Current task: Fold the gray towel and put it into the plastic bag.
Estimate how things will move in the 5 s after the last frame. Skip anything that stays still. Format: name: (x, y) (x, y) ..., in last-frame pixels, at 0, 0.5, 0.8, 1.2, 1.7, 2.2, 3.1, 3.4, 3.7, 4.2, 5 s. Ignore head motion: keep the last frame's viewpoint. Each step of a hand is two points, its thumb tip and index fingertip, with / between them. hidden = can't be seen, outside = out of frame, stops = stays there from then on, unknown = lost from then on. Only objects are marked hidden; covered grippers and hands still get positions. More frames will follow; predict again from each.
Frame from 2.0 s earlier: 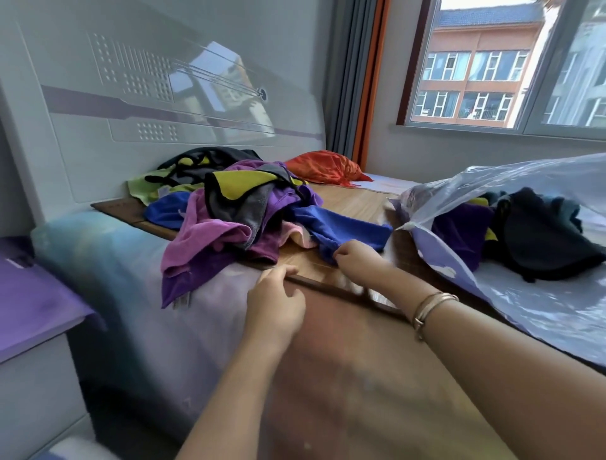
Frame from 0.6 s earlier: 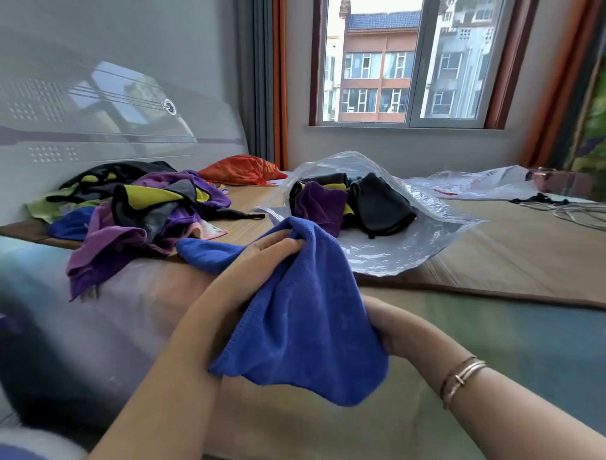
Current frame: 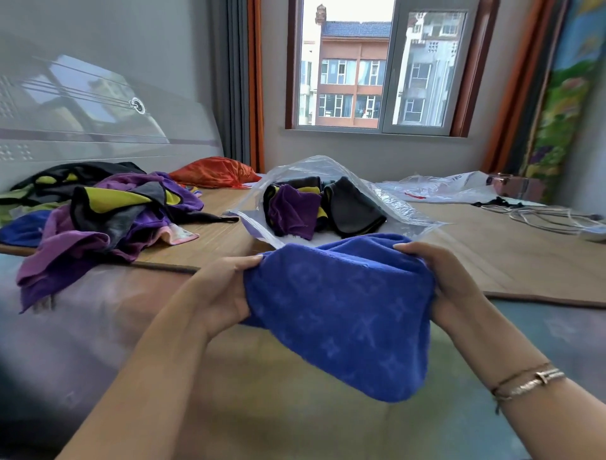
blue patterned towel: (343, 308) (348, 314) (334, 316) (344, 326) (337, 286) (318, 338) (346, 336) (382, 369) (380, 389) (325, 379) (339, 362)
left hand: (265, 259)/(288, 257) (260, 231)/(270, 240) (267, 248)/(264, 240) (267, 247)/(271, 211) (230, 217)/(216, 214) (236, 236)/(216, 229) (264, 292)/(280, 269) (315, 305)/(310, 286) (380, 291)/(365, 284) (331, 275)/(346, 275) (267, 257)/(281, 267)
right hand: (388, 251)/(374, 244) (403, 268)/(390, 270) (404, 256)/(408, 254) (413, 260)/(399, 262) (442, 234)/(452, 223) (412, 287)/(409, 283) (437, 254)/(435, 248) (411, 262)/(410, 254) (372, 271)/(364, 264) (350, 322)/(354, 293) (406, 304)/(405, 312)

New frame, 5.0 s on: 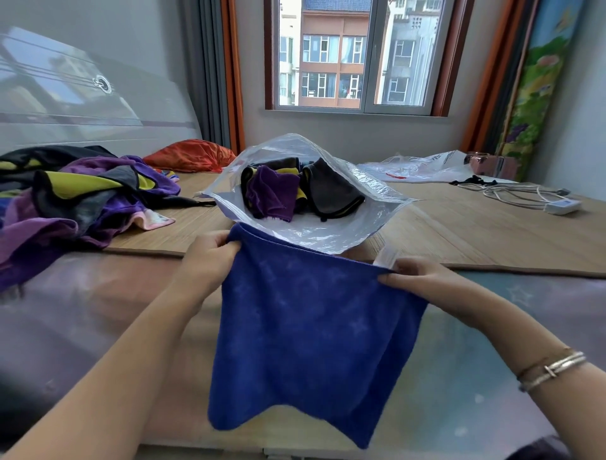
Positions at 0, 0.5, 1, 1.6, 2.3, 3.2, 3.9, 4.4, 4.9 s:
blue patterned towel: (312, 334) (322, 344) (322, 349) (307, 328) (287, 307) (292, 292) (284, 253) (268, 192) (264, 198)
left hand: (240, 236)/(255, 246) (258, 237)/(259, 242) (311, 254)/(310, 259) (310, 257)/(307, 237) (238, 226)/(259, 241) (287, 288)/(277, 223) (266, 227)/(254, 213) (236, 193)/(235, 182) (226, 194)/(232, 159)
right hand: (377, 277)/(376, 284) (381, 258)/(389, 258) (352, 268)/(346, 253) (351, 244)/(336, 228) (305, 265)/(294, 264) (314, 302)/(316, 241) (302, 233)/(314, 213) (282, 171)/(285, 164) (277, 202)/(282, 178)

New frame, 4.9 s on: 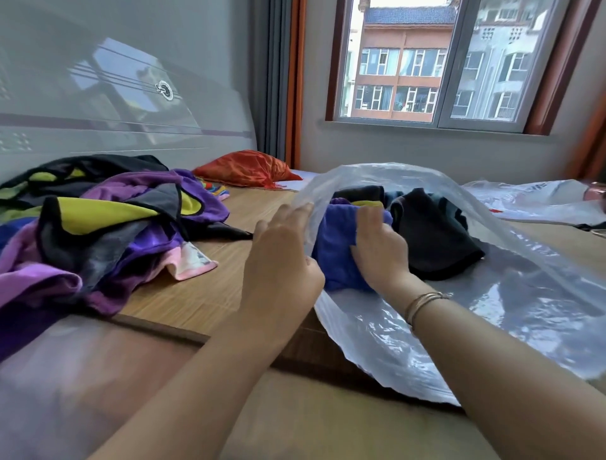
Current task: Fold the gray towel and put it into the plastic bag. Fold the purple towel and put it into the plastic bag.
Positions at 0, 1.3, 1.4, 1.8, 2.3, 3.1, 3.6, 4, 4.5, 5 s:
blue patterned towel: (339, 247) (353, 239) stops
gray and yellow towel: (99, 231) (99, 231) (99, 231) (80, 230) (109, 230) (323, 402) outside outside outside outside
pink towel: (30, 277) (30, 277) (30, 277) (30, 277) (14, 269) outside stops
left hand: (295, 256)/(310, 200) (179, 338)/(206, 305) (110, 358)/(138, 324) (6, 331)/(20, 286) (73, 322)/(73, 279) (211, 372)/(229, 314) outside/(442, 371) (389, 383)/(571, 458) (311, 357)/(451, 395) outside
right hand: (357, 252)/(369, 220) (269, 331)/(279, 346) (198, 351)/(200, 355) (113, 243)/(101, 234) (120, 226)/(122, 227) (410, 352)/(435, 299) outside/(503, 422) outside outside outside

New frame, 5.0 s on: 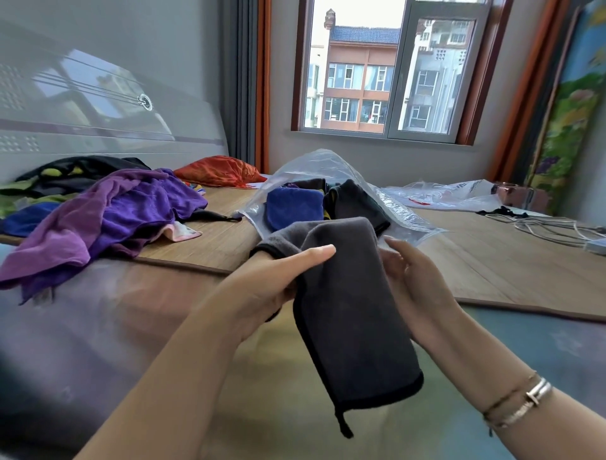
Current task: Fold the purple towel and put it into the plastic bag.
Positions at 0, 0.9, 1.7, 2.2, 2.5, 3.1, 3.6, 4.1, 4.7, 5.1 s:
gray and yellow towel: (346, 308) (343, 357) (322, 315) (328, 315) (330, 310) (297, 274) (308, 269) (321, 328) (325, 297) (317, 295)
left hand: (337, 251)/(345, 237) (272, 261)/(271, 273) (244, 279)/(250, 269) (257, 251)/(254, 251) (293, 240)/(293, 246) (313, 227)/(307, 236) (277, 229)/(285, 226) (324, 258)/(312, 258) (301, 231)/(302, 234) (306, 220)/(309, 220)
right hand: (373, 237)/(363, 250) (393, 286)/(389, 302) (424, 251)/(422, 260) (399, 265)/(407, 241) (346, 286)/(353, 214) (309, 315)/(272, 265) (330, 277)/(322, 273) (350, 306)/(354, 304) (387, 263)/(379, 269) (376, 261)/(391, 240)

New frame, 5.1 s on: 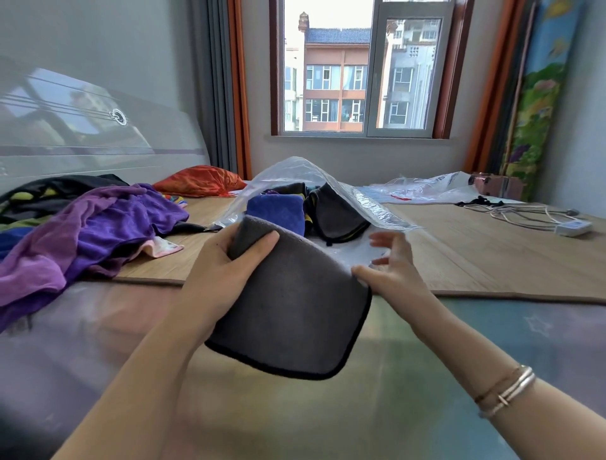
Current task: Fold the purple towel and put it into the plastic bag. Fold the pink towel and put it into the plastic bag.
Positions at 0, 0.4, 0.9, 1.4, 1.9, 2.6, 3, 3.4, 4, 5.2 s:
gray and yellow towel: (292, 302) (273, 245) (320, 217) (327, 212) (329, 208) (330, 213) stops
pink towel: (43, 250) (43, 250) (43, 250) (43, 250) (43, 250) (43, 250) (43, 250) (43, 250) (102, 253) (225, 339)
purple towel: (119, 226) (119, 226) (119, 226) (119, 226) (119, 226) (119, 226) (119, 226) (142, 228) (172, 240) (115, 256)
left hand: (275, 229)/(278, 230) (263, 199)/(262, 193) (296, 242)/(288, 231) (306, 245)/(291, 225) (299, 245)/(289, 228) (142, 272)/(157, 256) (83, 282)/(96, 263) (103, 275)/(105, 254) (117, 287)/(113, 284) (195, 298)/(190, 301)
right hand: (349, 263)/(363, 241) (302, 212)/(298, 212) (331, 192)/(335, 188) (303, 227)/(308, 208) (310, 228)/(310, 209) (178, 237)/(182, 235) (125, 257)/(115, 252) (144, 237)/(140, 244) (175, 261)/(180, 272) (221, 299)/(211, 305)

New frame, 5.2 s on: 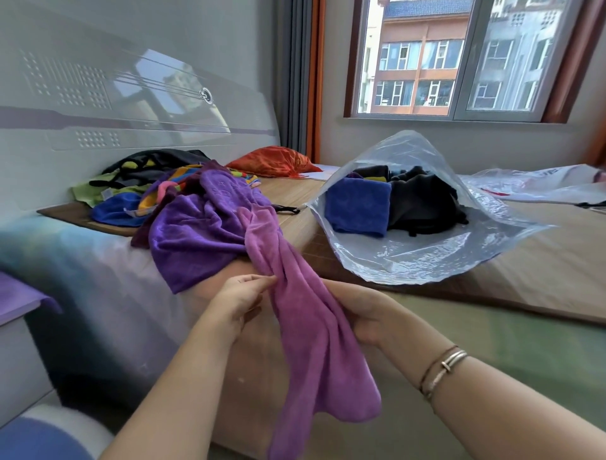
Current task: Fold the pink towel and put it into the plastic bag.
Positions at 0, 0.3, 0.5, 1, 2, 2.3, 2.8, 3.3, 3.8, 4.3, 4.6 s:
pink towel: (308, 327) (300, 325) (310, 326) (410, 293) (477, 386) (450, 383) (458, 378) (466, 378) (445, 342) (449, 330) (472, 382)
left hand: (279, 278)/(275, 281) (267, 272)/(271, 272) (268, 263)/(267, 267) (277, 196)/(277, 193) (353, 274)/(352, 258) (344, 266)/(343, 249) (338, 285)/(351, 260) (321, 263)/(332, 266) (319, 234)/(325, 240) (335, 231)/(342, 227) (340, 291)/(338, 289)
right hand: (308, 285)/(299, 290) (287, 292)/(275, 291) (314, 262)/(301, 272) (475, 202)/(464, 193) (551, 304)/(549, 304) (550, 292)/(543, 280) (551, 286)/(529, 279) (546, 307)/(557, 317) (524, 249)/(513, 254) (528, 246)/(519, 247) (556, 326)/(528, 304)

